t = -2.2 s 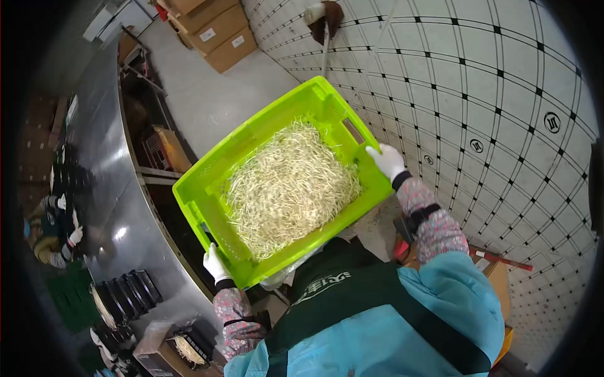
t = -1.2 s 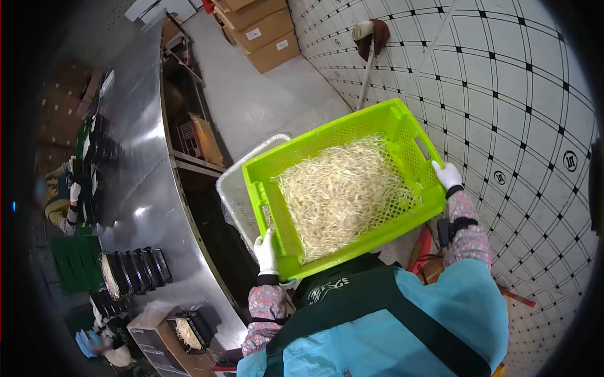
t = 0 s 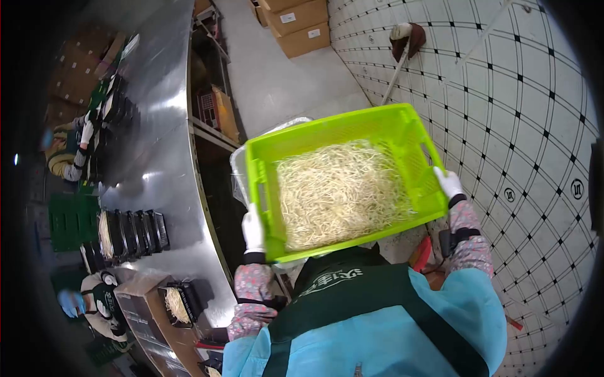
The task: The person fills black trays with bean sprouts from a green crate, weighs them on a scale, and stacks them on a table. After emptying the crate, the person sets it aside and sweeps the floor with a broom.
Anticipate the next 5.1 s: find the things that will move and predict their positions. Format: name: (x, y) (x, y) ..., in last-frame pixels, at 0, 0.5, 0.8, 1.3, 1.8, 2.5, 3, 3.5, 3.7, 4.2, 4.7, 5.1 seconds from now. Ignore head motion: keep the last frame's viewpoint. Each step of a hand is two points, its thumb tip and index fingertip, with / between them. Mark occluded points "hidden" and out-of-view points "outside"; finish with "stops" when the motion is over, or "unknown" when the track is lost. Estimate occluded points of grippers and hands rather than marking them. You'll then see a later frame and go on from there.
lime green plastic crate: (344, 184) (350, 184) (320, 186) (330, 181) (343, 189) (312, 198) (311, 185) (316, 178) (343, 177) (339, 191) (328, 185) (331, 180)
pile of bean sprouts: (342, 194) (347, 185) (324, 188) (329, 192) (332, 202) (340, 193) (319, 184) (320, 196) (344, 191) (352, 190) (335, 182) (348, 182)
left hand: (249, 209)/(257, 212) (246, 222)/(257, 224) (221, 229)/(241, 228) (232, 222)/(249, 222) (248, 220)/(253, 219) (216, 225)/(228, 226) (220, 230)/(238, 228) (219, 220)/(237, 218) (245, 202)/(247, 198) (247, 224)/(254, 224) (229, 225)/(249, 226) (233, 219)/(248, 221)
right hand: (434, 170)/(437, 178) (439, 171)/(441, 178) (427, 181)/(430, 186) (427, 168)/(433, 173) (434, 169)/(439, 175) (414, 190)/(419, 195) (422, 185)/(428, 187) (420, 175)/(424, 178) (439, 166)/(443, 173) (435, 177)/(438, 183) (435, 183)/(438, 188) (432, 170)/(434, 177)

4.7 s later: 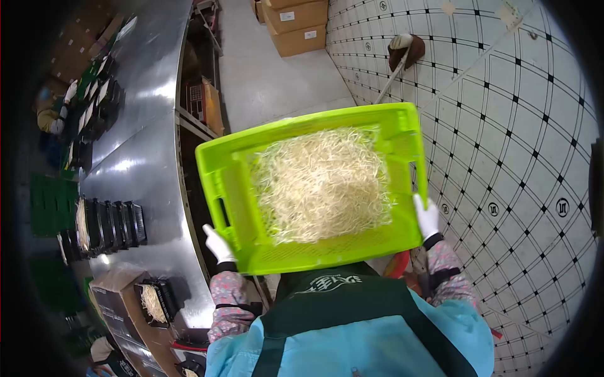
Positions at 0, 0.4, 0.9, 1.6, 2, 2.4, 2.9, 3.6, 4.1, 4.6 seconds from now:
lime green plastic crate: (315, 188) (319, 184) (292, 197) (316, 188) (306, 181) (324, 189) (288, 204) (297, 204) (284, 211) (290, 212)
pile of bean sprouts: (323, 186) (336, 187) (310, 200) (317, 182) (328, 190) (319, 203) (306, 204) (282, 211) (269, 213) (274, 210)
left hand: (210, 223)/(230, 225) (215, 217)/(230, 220) (194, 217)/(207, 217) (212, 242)/(229, 244) (210, 222)/(219, 220) (229, 231)/(238, 230) (200, 236)/(210, 238) (213, 246)/(225, 248) (241, 251)/(230, 244) (270, 239)/(264, 240)
right hand: (422, 193)/(424, 199) (419, 180)/(421, 187) (388, 188)/(396, 192) (423, 178)/(420, 184) (409, 157)/(415, 160) (420, 158)/(427, 160) (390, 190)/(396, 192) (395, 190)/(401, 191) (341, 198)/(348, 179) (280, 229)/(292, 209)

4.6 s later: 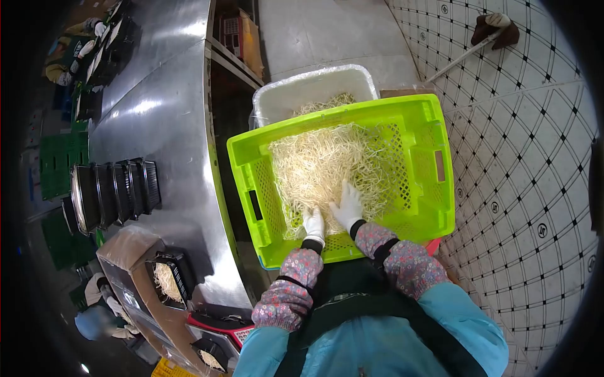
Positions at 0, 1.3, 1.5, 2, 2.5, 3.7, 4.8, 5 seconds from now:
pile of bean sprouts: (325, 173) (322, 168) (322, 176) (333, 175) (336, 176) (315, 184) (315, 199) (316, 195)
left hand: (313, 206)/(304, 205) (301, 187)/(313, 179) (315, 209)/(307, 205) (318, 193)/(327, 164) (308, 211)/(309, 197) (320, 221)/(320, 213) outside outside
right hand: (332, 200)/(350, 178) (302, 181)/(308, 166) (330, 174)/(333, 148) (354, 195)/(338, 162) (371, 172)/(371, 163) (336, 206)/(332, 181) (336, 212)/(331, 177) (336, 210)/(332, 175)

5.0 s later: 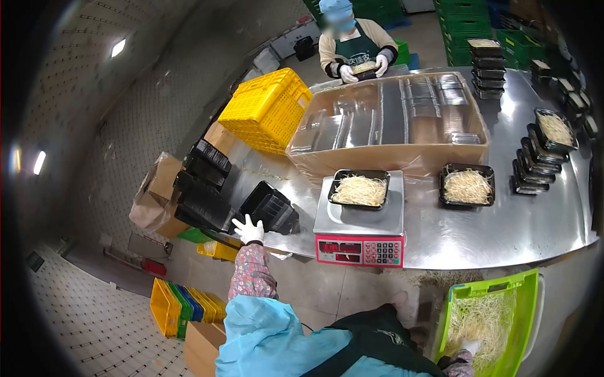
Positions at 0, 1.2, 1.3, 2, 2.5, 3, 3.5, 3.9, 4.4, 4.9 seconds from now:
black plastic tray: (265, 204) (493, 289) (501, 300) (461, 246) (459, 241) stops
left hand: (260, 223)/(247, 217) (477, 297)/(481, 294) (485, 308)/(491, 307) (447, 259)/(451, 243) (455, 247)/(464, 229) (455, 247)/(464, 230) (437, 232)/(437, 214) (448, 243)/(455, 227) (457, 244)/(467, 226) (459, 249)/(470, 233)
right hand: (460, 340)/(484, 339) (484, 363)/(497, 361) (491, 361)/(501, 358) (454, 247)/(456, 238) (470, 259)/(479, 235) (489, 257)/(491, 257) (494, 310)/(504, 300) (447, 251)/(459, 230) (476, 254)/(473, 250) (497, 254)/(495, 250)

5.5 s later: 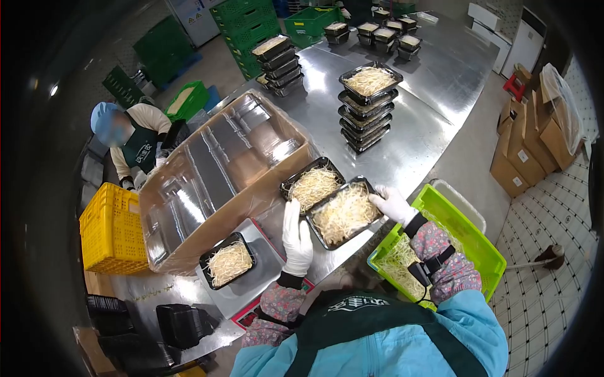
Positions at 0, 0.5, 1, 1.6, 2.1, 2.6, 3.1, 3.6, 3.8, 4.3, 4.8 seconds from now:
pile of bean sprouts: (411, 256) (411, 256) (411, 256) (411, 256) (411, 256) (411, 256) (426, 254) (421, 250) (416, 252) (420, 248) (419, 241)
black plastic tray: (344, 213) (307, 176) (308, 183) (307, 177) stops
black plastic tray: (178, 324) (178, 324) (178, 324) (175, 324) (212, 218) (370, 192) (360, 186) stops
left hand: (305, 222)/(300, 203) (304, 189)/(295, 173) (271, 217)/(259, 199) (184, 331)/(178, 330) (230, 264)/(226, 256) (387, 221)/(396, 204) (414, 255)/(420, 230) (410, 268)/(423, 252) (400, 273)/(414, 257) (410, 257)/(411, 249) (407, 235)/(402, 232)
right hand: (369, 197)/(368, 197) (324, 165)/(329, 162) (327, 175)/(326, 155) (316, 191)/(306, 174) (395, 188)/(397, 174) (480, 278)/(488, 272) (449, 270)/(459, 263) (423, 268)/(429, 251) (423, 274)/(422, 259) (433, 258)/(435, 251) (420, 252)/(435, 233)

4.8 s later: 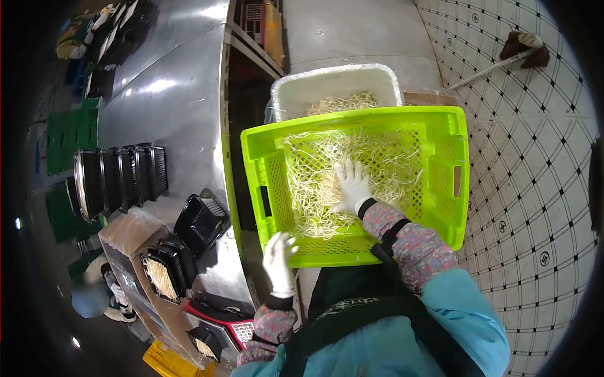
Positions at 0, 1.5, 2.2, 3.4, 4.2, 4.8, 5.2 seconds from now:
pile of bean sprouts: (330, 187) (253, 334) (253, 334) (305, 238) (328, 198) (319, 201) (324, 205)
black plastic tray: (201, 224) (220, 252) (216, 257) (205, 270) stops
left hand: (280, 243)/(278, 234) (216, 287)/(213, 276) (221, 276)/(205, 266) (215, 294)/(200, 286) (297, 222)/(301, 224) (314, 241)/(299, 208) (313, 226)/(309, 208)
right hand: (338, 204)/(341, 162) (228, 285)/(206, 261) (221, 278)/(208, 258) (292, 233)/(280, 210) (347, 152)/(356, 139) (326, 219)/(313, 199) (335, 212)/(323, 198)

